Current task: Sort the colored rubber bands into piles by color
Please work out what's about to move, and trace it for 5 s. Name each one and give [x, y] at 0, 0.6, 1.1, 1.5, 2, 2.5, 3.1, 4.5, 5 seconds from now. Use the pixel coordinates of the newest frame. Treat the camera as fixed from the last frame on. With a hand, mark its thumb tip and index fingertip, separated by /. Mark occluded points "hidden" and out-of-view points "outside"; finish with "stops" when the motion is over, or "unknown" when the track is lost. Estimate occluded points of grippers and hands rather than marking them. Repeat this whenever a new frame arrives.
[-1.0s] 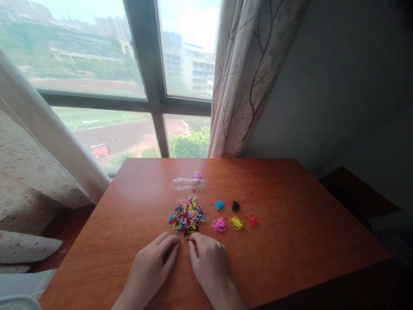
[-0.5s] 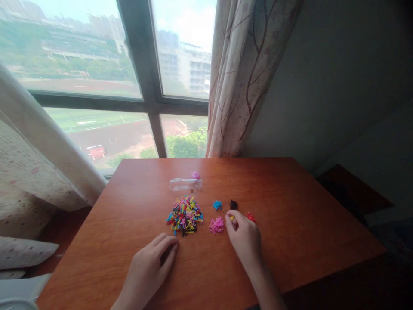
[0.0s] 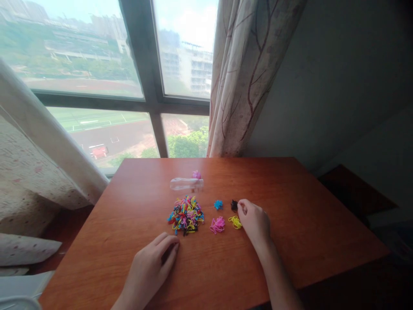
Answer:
blue rubber band: [176, 232] [176, 232] [176, 231] [176, 238] [218, 206] hidden hidden hidden hidden
yellow rubber band: hidden hidden hidden hidden hidden hidden hidden [224, 224] [237, 226]
left hand: [175, 246]/[179, 248] [175, 240]/[174, 239] [175, 235]/[174, 238] [174, 244]/[173, 245] [213, 210]/[214, 213] [213, 202]/[214, 203] [177, 230]/[180, 228] [179, 239]/[183, 239] [178, 238]/[183, 238]
right hand: [241, 206]/[239, 206] [213, 243]/[207, 247] [209, 247]/[203, 251] [209, 247]/[204, 252] [210, 248]/[204, 254] [210, 249]/[204, 252] [208, 246]/[203, 248] [225, 228]/[222, 229] [242, 227]/[240, 226]

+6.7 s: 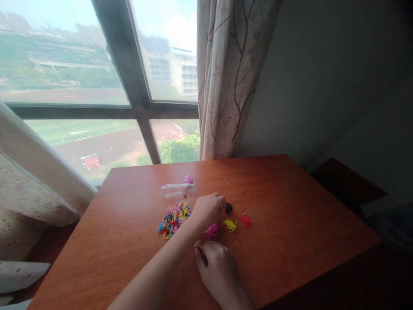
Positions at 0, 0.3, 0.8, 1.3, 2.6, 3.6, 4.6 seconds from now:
yellow rubber band: [183, 241] [183, 241] [183, 241] [183, 244] [229, 232] [227, 235] [227, 235]
left hand: [220, 206]/[222, 208] [218, 206]/[220, 205] [171, 239]/[175, 239] [171, 247]/[175, 246] [171, 247]/[176, 247] [176, 248]/[175, 249] [171, 246]/[174, 246]
right hand: [202, 251]/[195, 253] [202, 251]/[195, 253] [199, 251]/[193, 251] [193, 248]/[188, 252] [236, 234]/[233, 237] [202, 249]/[198, 256] [202, 251]/[198, 257]

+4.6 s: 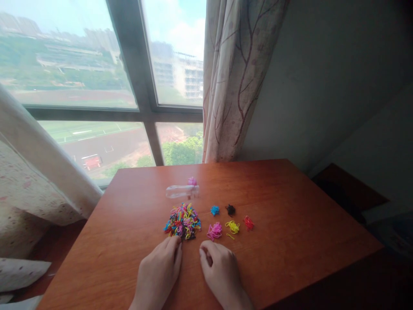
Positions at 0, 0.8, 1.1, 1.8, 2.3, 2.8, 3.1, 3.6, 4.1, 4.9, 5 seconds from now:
black rubber band: [180, 239] [177, 244] [178, 242] [233, 209] hidden hidden hidden hidden hidden hidden hidden
yellow rubber band: hidden [182, 243] [182, 261] [182, 261] [182, 261] [182, 261] [178, 261] [179, 262] [232, 236] hidden hidden
left hand: [176, 246]/[179, 246] [173, 246]/[176, 246] [173, 246]/[175, 246] [230, 210]/[229, 212] [214, 210]/[215, 213] [170, 245]/[172, 245] [171, 247]/[174, 245] stops
right hand: [206, 251]/[203, 257] [206, 251]/[203, 258] [206, 251]/[203, 258] [207, 253]/[202, 256] [207, 252]/[202, 259] [193, 266]/[190, 268] [189, 268]/[185, 273] [188, 263]/[184, 271] [238, 240]/[236, 241] [208, 246]/[204, 247] [203, 247]/[199, 246]

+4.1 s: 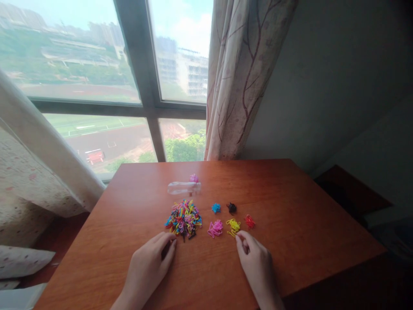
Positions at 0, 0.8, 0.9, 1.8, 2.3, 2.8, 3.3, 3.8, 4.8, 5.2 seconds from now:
black rubber band: [190, 237] [190, 237] [190, 237] [214, 224] [233, 210] [231, 215] [231, 215] [229, 207] [232, 208] hidden
black rubber band: [184, 239] [184, 239] [184, 239] [184, 239] [184, 239] [184, 239] [183, 236] [180, 240] [186, 243] [226, 215]
left hand: [173, 243]/[176, 244] [174, 243]/[177, 243] [174, 243]/[177, 243] [174, 244]/[177, 245] [174, 244]/[177, 244] [175, 244]/[177, 244] [181, 240]/[181, 243] [177, 245]/[179, 247] [181, 248]/[183, 248] [222, 221]/[222, 224]
right hand: [238, 238]/[236, 238] [208, 243]/[204, 244] [204, 244]/[199, 242] [221, 225]/[218, 229] [238, 212]/[237, 214] [240, 214]/[237, 217] [243, 220]/[236, 217] [231, 214]/[230, 216] [237, 208]/[235, 209] [220, 250]/[214, 257]

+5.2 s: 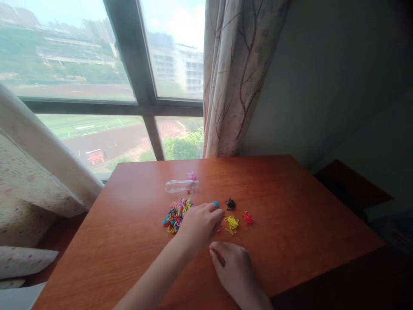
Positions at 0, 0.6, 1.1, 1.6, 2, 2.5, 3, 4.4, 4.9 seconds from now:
black rubber band: [223, 213] [232, 204] hidden hidden hidden hidden hidden hidden hidden
blue rubber band: hidden hidden hidden hidden hidden [201, 224] hidden [183, 240] [182, 242]
blue rubber band: hidden hidden hidden hidden hidden [203, 227] hidden [186, 240] [187, 242]
left hand: [219, 218]/[219, 221] [228, 205]/[228, 203] [179, 226]/[181, 226] [173, 241]/[176, 241] [174, 241]/[176, 241] [174, 242]/[176, 242] [175, 241]/[176, 244] [178, 245]/[182, 240] [176, 244]/[179, 244]
right hand: [218, 247]/[212, 254] [214, 258]/[206, 261] [210, 253]/[202, 250] [197, 238]/[201, 220] [190, 243]/[190, 226] [206, 234]/[202, 228] [202, 232]/[199, 233] [194, 243]/[189, 243] [196, 244]/[190, 245]

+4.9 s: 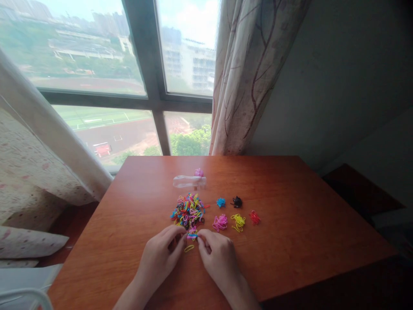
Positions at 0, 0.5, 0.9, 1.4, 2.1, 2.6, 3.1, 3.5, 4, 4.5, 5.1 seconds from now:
blue rubber band: [190, 236] [185, 232] [214, 208] [219, 201] hidden hidden hidden hidden hidden hidden hidden
blue rubber band: [194, 236] [196, 236] [197, 242] [198, 241] [222, 206] [221, 206] [218, 208] stops
yellow rubber band: [189, 249] [189, 249] [189, 249] [189, 249] [189, 249] [189, 249] [189, 249] [190, 249] [228, 232] [239, 227] hidden
left hand: [184, 237]/[187, 238] [181, 235]/[183, 235] [208, 208]/[211, 210] [215, 200]/[217, 201] [181, 241]/[185, 239] [182, 240]/[186, 239] [184, 242]/[188, 242] [183, 242]/[187, 242] [183, 242]/[187, 241] [183, 242]/[187, 241] [185, 245]/[187, 244]
right hand: [203, 238]/[197, 239] [205, 239]/[198, 240] [208, 247]/[200, 249] [207, 246]/[200, 249] [227, 210]/[224, 212] [227, 209]/[224, 209] [208, 239]/[204, 244] [197, 251]/[194, 254] [232, 234]/[231, 238] [243, 231]/[241, 232] [205, 250]/[202, 257]

